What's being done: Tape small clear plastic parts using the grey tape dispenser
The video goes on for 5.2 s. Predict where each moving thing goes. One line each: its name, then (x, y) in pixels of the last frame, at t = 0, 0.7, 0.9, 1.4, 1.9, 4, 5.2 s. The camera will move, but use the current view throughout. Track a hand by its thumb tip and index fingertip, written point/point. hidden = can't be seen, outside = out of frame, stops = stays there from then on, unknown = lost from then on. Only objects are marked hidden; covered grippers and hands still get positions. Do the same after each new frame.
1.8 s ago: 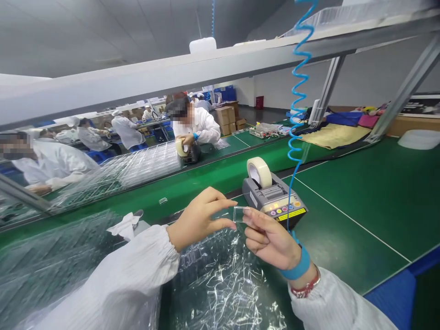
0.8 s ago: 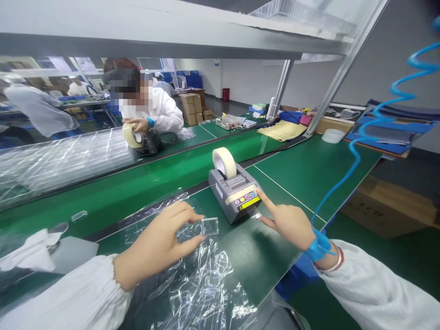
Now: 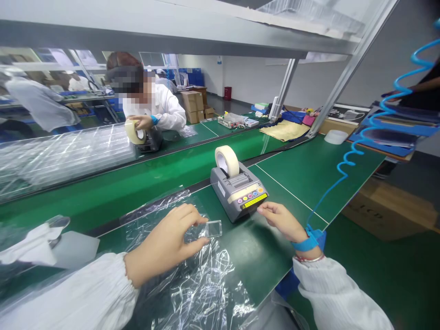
small clear plastic part: (214, 229) (219, 230) (220, 230) (222, 230) (226, 233) (84, 207) (84, 207)
small clear plastic part: hidden hidden hidden hidden hidden (177, 212) (231, 219)
clear tape strip: (254, 212) (224, 231) (224, 231) (223, 228) hidden hidden hidden
left hand: (205, 236)/(206, 225) (212, 240)/(211, 227) (212, 239)/(210, 227) (213, 241)/(211, 229) (217, 244)/(213, 231) (175, 199)/(174, 193) (224, 235)/(219, 213)
right hand: (258, 208)/(261, 214) (231, 227)/(232, 237) (230, 228)/(231, 236) (229, 228)/(231, 237) (237, 244)/(236, 221) (183, 216)/(181, 221) (264, 205)/(259, 192)

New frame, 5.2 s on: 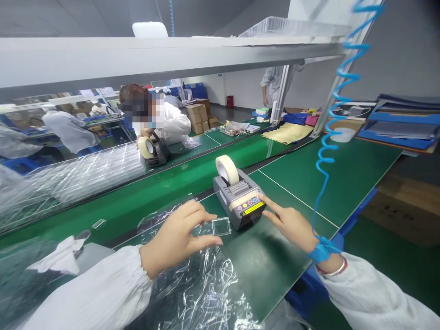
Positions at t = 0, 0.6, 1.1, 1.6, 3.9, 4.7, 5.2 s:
small clear plastic part: (221, 226) (225, 233) (230, 234) (227, 235) (120, 209) stops
small clear plastic part: hidden hidden hidden hidden (183, 226) (221, 225) (229, 224)
clear tape strip: hidden (256, 219) (241, 230) (230, 231) hidden hidden hidden
left hand: (221, 242)/(216, 221) (223, 251)/(217, 228) (231, 253)/(223, 230) (231, 255)/(223, 230) (182, 214)/(182, 210) (216, 238)/(217, 217) (223, 236)/(223, 216)
right hand: (265, 211)/(260, 198) (260, 215)/(263, 221) (247, 227)/(249, 237) (236, 230)/(240, 239) (189, 229)/(189, 234) (262, 203)/(256, 198) (269, 205)/(261, 198)

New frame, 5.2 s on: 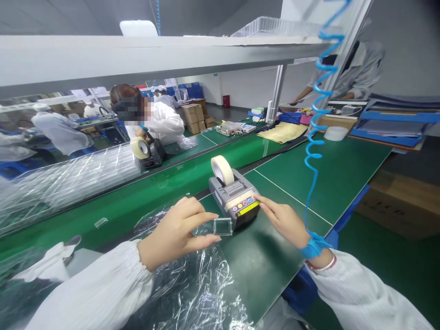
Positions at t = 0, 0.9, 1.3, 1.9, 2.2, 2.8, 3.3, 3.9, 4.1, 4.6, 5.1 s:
small clear plastic part: (223, 226) (219, 234) (220, 236) (220, 236) (220, 237) (220, 237) (220, 238) (221, 234) (222, 233) stops
clear tape strip: hidden hidden hidden hidden hidden hidden (252, 220) (254, 218) (245, 220) (219, 229) (217, 229)
left hand: (216, 238)/(216, 218) (213, 244)/(214, 224) (214, 246)/(215, 226) (214, 246)/(215, 226) (214, 246)/(215, 227) (214, 246)/(216, 227) (213, 247)/(215, 227) (216, 245)/(215, 226) (216, 246)/(214, 226) (216, 250)/(213, 227) (215, 250)/(211, 228)
right hand: (264, 206)/(256, 199) (257, 216)/(257, 213) (254, 217)/(255, 215) (258, 215)/(257, 217) (258, 211)/(256, 218) (256, 217)/(257, 213) (257, 218)/(256, 220) (260, 215)/(263, 220) (252, 220)/(257, 225) (225, 230)/(234, 234) (220, 230)/(230, 234)

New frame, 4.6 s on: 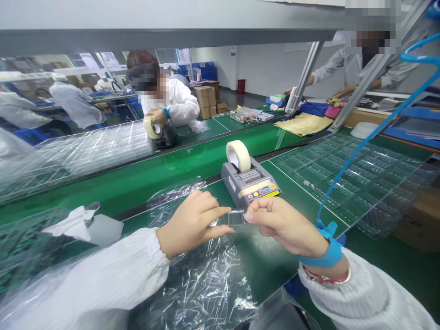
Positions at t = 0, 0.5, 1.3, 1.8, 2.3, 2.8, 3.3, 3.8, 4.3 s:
small clear plastic part: (236, 218) (237, 218) (237, 219) (239, 220) (241, 213) (163, 173) (122, 191) outside outside
left hand: (232, 232)/(230, 210) (232, 233)/(228, 210) (232, 234)/(229, 212) (233, 236)/(230, 212) (240, 223)/(235, 207) (168, 175)/(164, 172) (172, 171)/(166, 171) unknown
right hand: (245, 215)/(254, 219) (240, 214)/(248, 219) (243, 213)/(251, 215) (242, 232)/(239, 213) (242, 218)/(239, 206) (240, 235)/(231, 219) (209, 241)/(203, 233) (184, 240)/(183, 240) (192, 236)/(192, 240)

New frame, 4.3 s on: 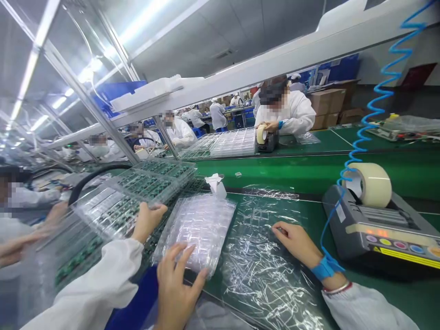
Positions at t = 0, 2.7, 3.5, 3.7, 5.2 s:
small clear plastic part: hidden (262, 213) (262, 203) (260, 237) hidden
clear tray of green circuit boards: (134, 195) (178, 187) stops
right hand: (274, 226)/(271, 231) (267, 218)/(266, 217) (267, 205)/(277, 214) (273, 243)/(277, 249) (426, 272)/(439, 251)

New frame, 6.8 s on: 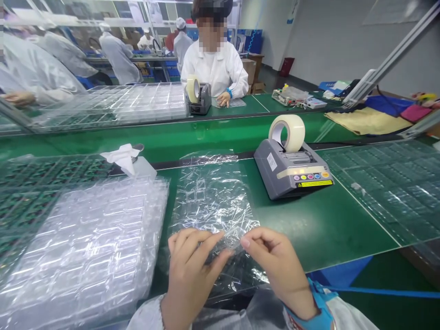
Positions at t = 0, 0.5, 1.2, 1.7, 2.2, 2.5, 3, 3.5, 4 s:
small clear plastic part: (232, 240) (232, 239) (237, 243) (241, 243) (250, 213) (225, 164) (181, 142) (170, 143) (159, 144)
left hand: (226, 244)/(224, 236) (227, 242)/(228, 235) (230, 246)/(230, 238) (230, 249)/(233, 239) (242, 225)/(234, 217) (217, 168)/(214, 165) (185, 146)/(181, 143) (201, 173)/(199, 172) (204, 171)/(202, 168)
right hand: (241, 238)/(242, 249) (240, 237)/(242, 247) (249, 256)/(242, 235) (244, 250)/(239, 232) (248, 221)/(250, 215) (245, 201)/(241, 181) (225, 212)/(225, 206) (204, 185)/(203, 187) (206, 183)/(203, 186)

